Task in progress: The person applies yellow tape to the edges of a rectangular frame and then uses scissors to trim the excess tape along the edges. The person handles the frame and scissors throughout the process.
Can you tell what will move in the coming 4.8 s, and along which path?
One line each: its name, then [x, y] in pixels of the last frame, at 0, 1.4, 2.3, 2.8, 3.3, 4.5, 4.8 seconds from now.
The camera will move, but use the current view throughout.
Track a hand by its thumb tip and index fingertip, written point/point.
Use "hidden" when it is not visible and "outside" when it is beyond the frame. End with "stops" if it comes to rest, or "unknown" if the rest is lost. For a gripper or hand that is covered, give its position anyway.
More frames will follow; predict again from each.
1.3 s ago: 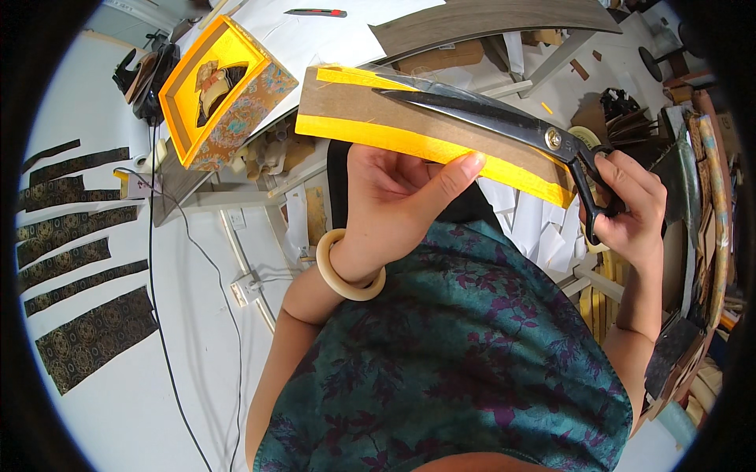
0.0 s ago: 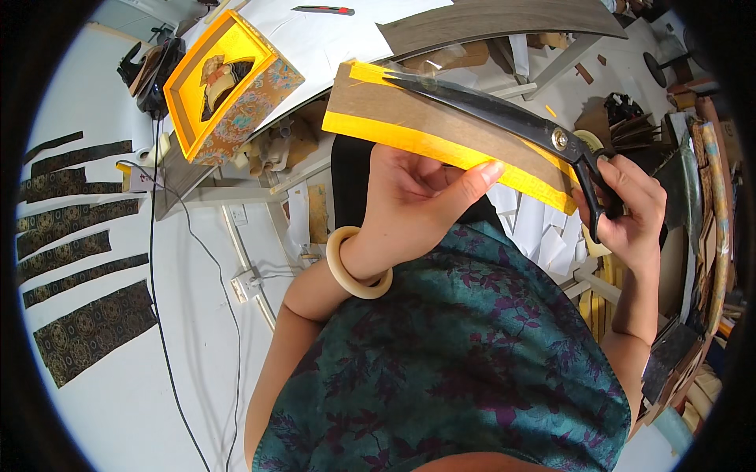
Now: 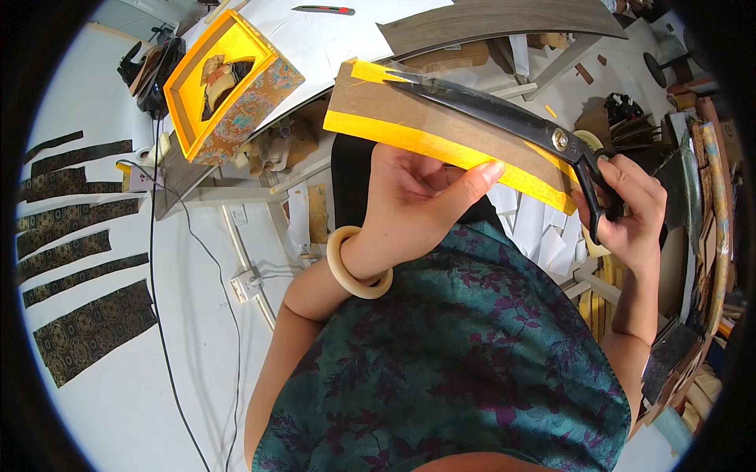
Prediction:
yellow-edged cardboard frame: [455, 127] [453, 131] [383, 138] [388, 146] [412, 131] [402, 132] [403, 132]
large black-handled scissors: [550, 137] [549, 139] [545, 196] [542, 207] [577, 217] [580, 204] [582, 201]
left hand: [490, 174]/[484, 131] [500, 179]/[499, 140] [466, 191]/[469, 172] [408, 174]/[418, 138] [470, 186]/[475, 153] [452, 185]/[455, 151] [453, 184]/[456, 146]
right hand: [583, 194]/[593, 158] [574, 197]/[586, 166] [547, 253]/[561, 215] [550, 263]/[564, 227] [578, 266]/[600, 234] [596, 245]/[611, 219] [595, 244]/[613, 217]

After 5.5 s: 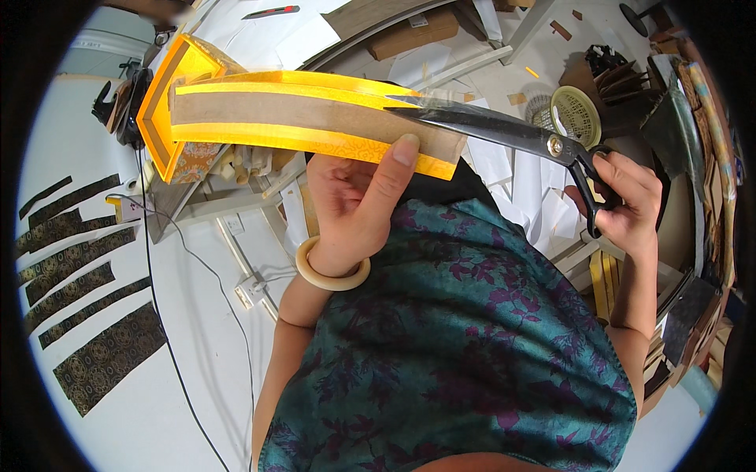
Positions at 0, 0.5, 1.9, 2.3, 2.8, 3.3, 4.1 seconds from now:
yellow-edged cardboard frame: [321, 116] [322, 116] [348, 114] [351, 115] [353, 115] stops
large black-handled scissors: [546, 143] [542, 142] [526, 129] [522, 127] [519, 126] [521, 130] [514, 122]
left hand: [404, 158]/[402, 123] [409, 156]/[406, 124] [447, 172]/[445, 135] [452, 169]/[456, 142] [457, 171]/[460, 140] [458, 176]/[460, 143] [442, 170]/[447, 140]
right hand: [575, 189]/[587, 156] [565, 197]/[584, 157] [554, 184]/[568, 145] [548, 186]/[565, 144] [549, 179]/[562, 142] [550, 185]/[565, 144] [550, 194]/[566, 135]

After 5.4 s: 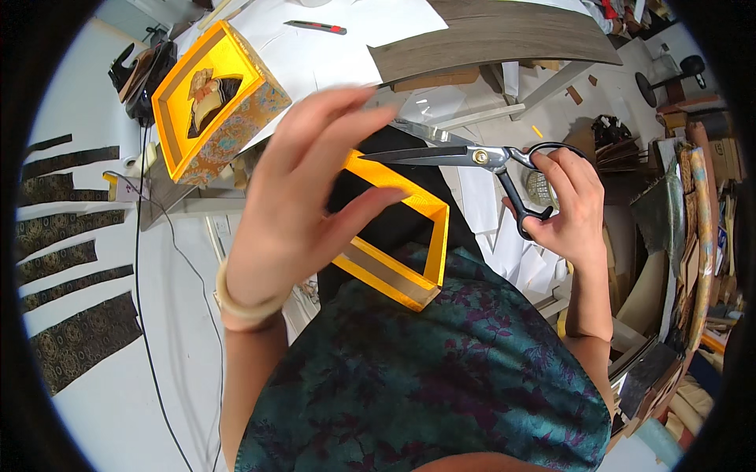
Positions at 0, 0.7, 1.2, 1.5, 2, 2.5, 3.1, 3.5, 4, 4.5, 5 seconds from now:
yellow-edged cardboard frame: [384, 230] [384, 230] [384, 230] [384, 230] [365, 231] [387, 180] [412, 173] [414, 175] [420, 176] [424, 169] [427, 175]
large black-handled scissors: [480, 156] [484, 150] [480, 151] [483, 154] [482, 154] [563, 159] [600, 195] [626, 200] [607, 192] [561, 220] [553, 215]
clear tape offcut: [416, 130] [149, 211] hidden hidden hidden hidden hidden hidden hidden hidden hidden
left hand: [384, 180]/[380, 135] [148, 209]/[171, 212] [224, 256]/[232, 257] [227, 261]/[225, 262] [289, 251]/[324, 212] [356, 184]/[371, 152] [385, 195]/[393, 145] [376, 212]/[379, 159] [402, 209]/[408, 166] [408, 199]/[423, 173] [412, 202]/[422, 167]
right hand: [528, 204]/[538, 158] [508, 197]/[524, 157] [493, 204]/[511, 166] [494, 206]/[512, 168] [489, 210]/[508, 174] [560, 229]/[580, 196] [597, 260]/[624, 229] [576, 256]/[599, 223] [555, 234]/[584, 210] [579, 274]/[596, 241] [573, 267]/[593, 235]

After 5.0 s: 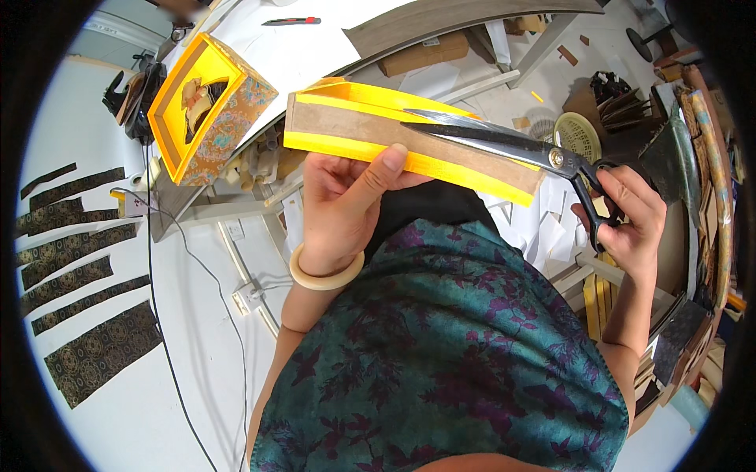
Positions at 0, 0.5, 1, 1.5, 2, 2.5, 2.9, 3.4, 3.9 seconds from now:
yellow-edged cardboard frame: [416, 137] [419, 141] [419, 139] [430, 143] [431, 142] [432, 141] [431, 141] [421, 133] [404, 128]
large black-handled scissors: [549, 156] [551, 158] [550, 160] [545, 155] [549, 155] [551, 156] [553, 155] [557, 158] [580, 140]
left hand: [389, 151]/[396, 117] [390, 156]/[398, 123] [400, 159]/[403, 122] [415, 166]/[418, 126] [417, 169]/[417, 125] [418, 172]/[418, 127] [417, 175]/[411, 126] [417, 165]/[410, 118] [399, 143]/[385, 100]
right hand: [581, 209]/[596, 171] [584, 210]/[598, 173] [582, 211]/[597, 173] [578, 210]/[592, 169] [581, 207]/[595, 169] [583, 208]/[596, 169] [586, 206]/[599, 169] [591, 205]/[611, 164] [598, 205]/[622, 155]

